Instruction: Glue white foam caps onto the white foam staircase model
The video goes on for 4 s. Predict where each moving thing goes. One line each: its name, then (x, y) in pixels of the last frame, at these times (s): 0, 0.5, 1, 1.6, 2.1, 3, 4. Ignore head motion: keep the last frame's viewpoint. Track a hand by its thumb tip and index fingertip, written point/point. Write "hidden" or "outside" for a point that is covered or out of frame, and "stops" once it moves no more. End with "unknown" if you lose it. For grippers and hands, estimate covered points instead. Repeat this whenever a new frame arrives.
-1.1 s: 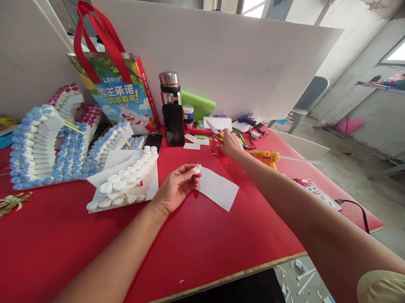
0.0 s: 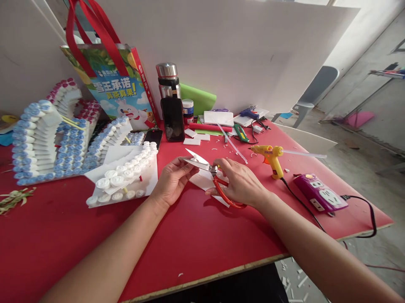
red-handled scissors: (215, 173) (214, 174) (214, 174) (224, 171) (219, 176) (219, 176) (234, 162)
small white foam cap: (192, 162) (193, 163) (194, 162) (198, 162) (198, 163) stops
right hand: (207, 188)/(215, 169) (207, 186)/(213, 171) (208, 184)/(214, 173) (216, 185)/(222, 169) (210, 192)/(217, 173) (211, 187)/(218, 174) (224, 170)/(231, 162)

